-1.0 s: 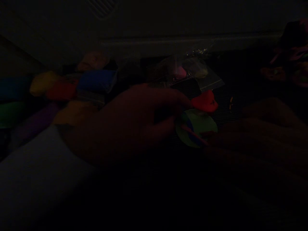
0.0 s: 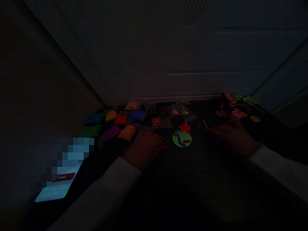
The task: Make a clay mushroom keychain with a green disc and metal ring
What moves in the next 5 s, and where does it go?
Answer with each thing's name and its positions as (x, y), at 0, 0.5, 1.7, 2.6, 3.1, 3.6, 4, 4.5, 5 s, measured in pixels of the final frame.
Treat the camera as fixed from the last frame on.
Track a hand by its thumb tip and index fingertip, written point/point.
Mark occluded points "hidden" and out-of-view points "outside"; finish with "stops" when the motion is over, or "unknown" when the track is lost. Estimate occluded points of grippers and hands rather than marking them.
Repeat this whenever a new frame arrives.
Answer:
thin pink sculpting tool: (206, 126) (221, 119) stops
small reddish-brown clay strip: hidden hidden hidden hidden hidden (208, 43) (203, 52) (207, 47) (205, 52)
left hand: (165, 148)/(167, 148) (164, 51)/(169, 59) (210, 33)/(222, 35) (196, 38)/(216, 43) (211, 41)/(222, 45) (210, 34)/(218, 40) (191, 55)/(198, 54) (199, 54)/(205, 45) (193, 59)/(199, 56)
right hand: (214, 137)/(207, 131) (225, 52)/(206, 43) (201, 80)/(204, 16) (203, 78)/(208, 28) (201, 79)/(206, 23) unknown

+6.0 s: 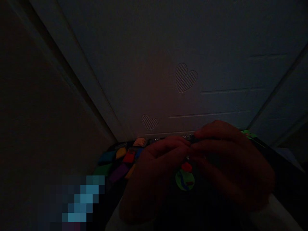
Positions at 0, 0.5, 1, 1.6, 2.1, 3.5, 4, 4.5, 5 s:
bag of green clay: (102, 170) (102, 170) (102, 170) (102, 170) (102, 170) (102, 170) (102, 170) (138, 147) (165, 129)
small reddish-brown clay strip: (190, 148) (191, 149) hidden hidden hidden (175, 153) (170, 168) (167, 180) (167, 180)
right hand: (194, 156)/(194, 148) (193, 156)/(193, 149) (195, 157)/(193, 151) (194, 158)/(192, 149) (191, 156)/(188, 148) (177, 164)/(175, 157) (166, 199)/(163, 199) (186, 170)/(182, 167) (182, 135)/(177, 137)

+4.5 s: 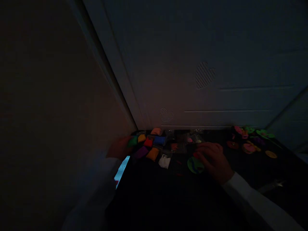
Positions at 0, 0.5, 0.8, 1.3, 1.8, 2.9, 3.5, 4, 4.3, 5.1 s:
bag of green clay: (151, 137) (186, 119) (198, 118) (195, 122) (193, 123) (198, 131) (200, 130) (201, 132) (197, 132) (192, 133)
right hand: (198, 154)/(195, 151) (201, 123)/(195, 125) (209, 124)/(208, 127) (202, 130)/(202, 131) (204, 125)/(205, 126) (208, 133)/(200, 127) (209, 136)/(204, 128) (208, 139)/(205, 136) (209, 138)/(208, 132) (206, 140)/(199, 131)

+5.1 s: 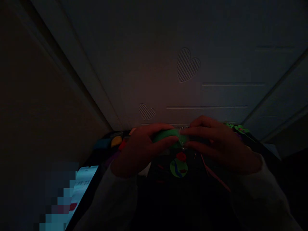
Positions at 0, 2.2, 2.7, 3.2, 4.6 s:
bag of green clay: (171, 137) hidden hidden (164, 139) (174, 135)

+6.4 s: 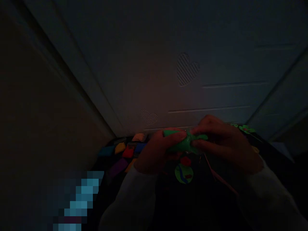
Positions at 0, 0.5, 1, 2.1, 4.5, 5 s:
bag of green clay: (178, 141) (180, 141) (174, 137) (167, 135) (164, 130) (165, 131)
small piece of green clay: (201, 137) (206, 138) hidden (206, 125) (211, 124) (214, 124)
right hand: (193, 144)/(188, 135) (197, 143)/(195, 140) (194, 141)/(185, 136) (201, 129)/(194, 123) (205, 115)/(212, 123) (209, 114)/(213, 119)

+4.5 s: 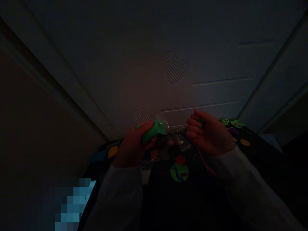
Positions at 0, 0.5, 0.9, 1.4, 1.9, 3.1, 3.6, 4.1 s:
bag of green clay: (154, 130) (154, 132) (155, 131) (155, 130) (161, 130) (166, 139) (167, 140) (164, 137)
small piece of green clay: (200, 121) (202, 121) (203, 121) (203, 121) (202, 125) (203, 131) (199, 132) (204, 125)
right hand: (194, 113)/(201, 120) (197, 111)/(201, 116) (203, 109)/(210, 123) (197, 116)/(194, 115) (185, 122)/(184, 119) (181, 133)/(177, 130) (178, 135)/(175, 132) (187, 126)/(185, 124)

